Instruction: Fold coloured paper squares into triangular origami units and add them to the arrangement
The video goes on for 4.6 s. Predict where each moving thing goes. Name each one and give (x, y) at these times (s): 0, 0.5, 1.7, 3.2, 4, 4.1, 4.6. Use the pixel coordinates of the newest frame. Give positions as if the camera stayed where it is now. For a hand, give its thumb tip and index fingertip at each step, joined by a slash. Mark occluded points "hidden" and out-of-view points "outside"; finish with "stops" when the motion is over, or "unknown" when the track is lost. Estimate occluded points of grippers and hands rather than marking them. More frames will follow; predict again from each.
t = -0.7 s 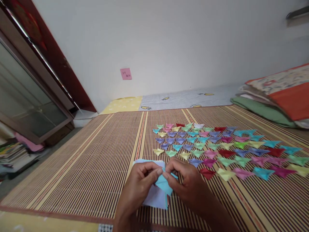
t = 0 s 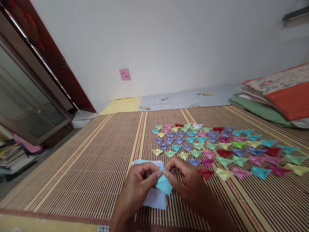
light blue folded origami paper: (164, 182) (165, 182) (166, 180) (170, 171) stops
left hand: (165, 172)/(165, 179) (165, 169)/(165, 179) (164, 168)/(162, 180) (171, 166)/(168, 171) (168, 163)/(167, 171) (171, 167)/(169, 172) (177, 171)/(170, 176)
right hand: (166, 170)/(168, 177) (166, 167)/(167, 175) (167, 167)/(167, 173) (170, 159)/(172, 165) (173, 158)/(176, 163) (173, 158)/(175, 164) (170, 160)/(172, 166)

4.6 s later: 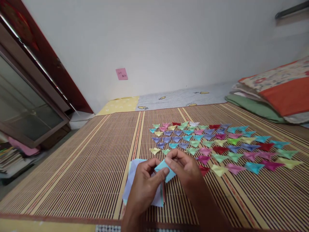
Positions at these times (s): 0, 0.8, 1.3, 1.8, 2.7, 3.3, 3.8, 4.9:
light blue folded origami paper: (167, 169) (171, 173) (161, 165) (166, 170) (161, 156) (162, 151) (162, 160) (164, 162)
left hand: (172, 169)/(166, 175) (169, 167)/(167, 181) (162, 161)/(159, 169) (168, 164)/(165, 173) (165, 158)/(161, 161) (164, 155)/(163, 157) (163, 160)/(166, 155) (164, 160)/(169, 159)
right hand: (165, 158)/(168, 164) (167, 157)/(170, 166) (167, 160)/(170, 169) (165, 159)/(167, 165) (168, 154)/(171, 156) (165, 158)/(166, 159) (168, 160)/(163, 161) (165, 161)/(167, 169)

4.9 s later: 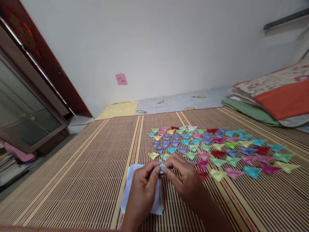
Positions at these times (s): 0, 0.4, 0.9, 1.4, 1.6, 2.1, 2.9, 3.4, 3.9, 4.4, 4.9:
left hand: (162, 166)/(168, 165) (160, 166)/(162, 157) (163, 165)/(166, 158) (161, 164)/(163, 162) (161, 164)/(165, 163) (163, 165)/(167, 167) (164, 165)/(166, 170) (158, 162)/(161, 169) (162, 164)/(163, 170) (161, 163)/(161, 171) (165, 165)/(163, 168)
right hand: (164, 166)/(166, 175) (165, 165)/(166, 174) (166, 164)/(168, 171) (167, 163)/(168, 170) (167, 162)/(168, 169) (168, 161)/(169, 168) (169, 160)/(168, 163) (165, 166)/(166, 174) (166, 164)/(164, 171) (168, 164)/(167, 176) (166, 167)/(168, 174)

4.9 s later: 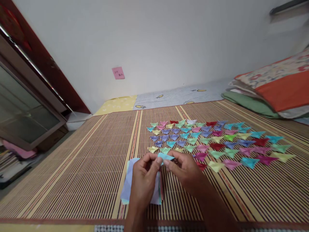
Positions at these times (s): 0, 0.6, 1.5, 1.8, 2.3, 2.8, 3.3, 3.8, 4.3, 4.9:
light blue folded origami paper: (165, 157) (166, 153) (167, 152) (167, 152) (168, 151) (166, 152) (165, 154) (163, 153) (166, 153) (167, 153)
left hand: (163, 158)/(162, 161) (162, 159)/(158, 159) (162, 158)/(161, 156) (161, 158)/(163, 152) (161, 159)/(166, 153) (161, 160)/(167, 154) (163, 160)/(168, 158) (157, 159)/(161, 157) (159, 159)/(165, 159) (159, 159)/(165, 158)
right hand: (164, 160)/(166, 167) (165, 155)/(166, 162) (166, 155)/(167, 162) (166, 154)/(166, 161) (166, 154)/(166, 162) (173, 149)/(168, 165) (171, 150)/(169, 166) (168, 151)/(166, 165) (166, 155)/(164, 161) (165, 154)/(163, 162)

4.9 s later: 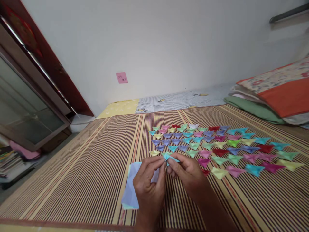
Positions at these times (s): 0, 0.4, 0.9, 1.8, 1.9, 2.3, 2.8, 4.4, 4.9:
light blue folded origami paper: (169, 158) (169, 159) (170, 162) (170, 163) (168, 167) (163, 164) (163, 165) (165, 162) (168, 158)
left hand: (161, 163)/(167, 162) (163, 163)/(167, 163) (165, 163)/(163, 157) (167, 161)/(166, 163) (165, 161)/(166, 167) (157, 159)/(159, 165) (160, 158)/(159, 166) (160, 155)/(160, 166) (167, 154)/(163, 161)
right hand: (167, 159)/(165, 166) (167, 159)/(164, 168) (168, 158)/(168, 169) (165, 163)/(169, 173) (164, 164)/(169, 174) (168, 159)/(172, 172) (168, 159)/(173, 172) unknown

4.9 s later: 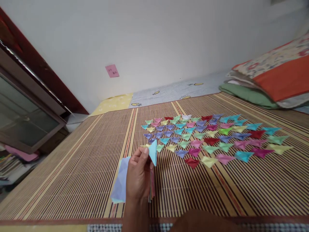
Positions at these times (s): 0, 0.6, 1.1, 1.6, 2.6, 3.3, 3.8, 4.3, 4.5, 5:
left hand: (152, 148)/(149, 155) (146, 149)/(145, 153) (144, 150)/(145, 155) (154, 153)/(155, 153) (150, 152)/(147, 150) (150, 154)/(149, 152) (148, 152)/(152, 153) (148, 152)/(152, 153) (149, 152)/(151, 152) (147, 151)/(148, 149)

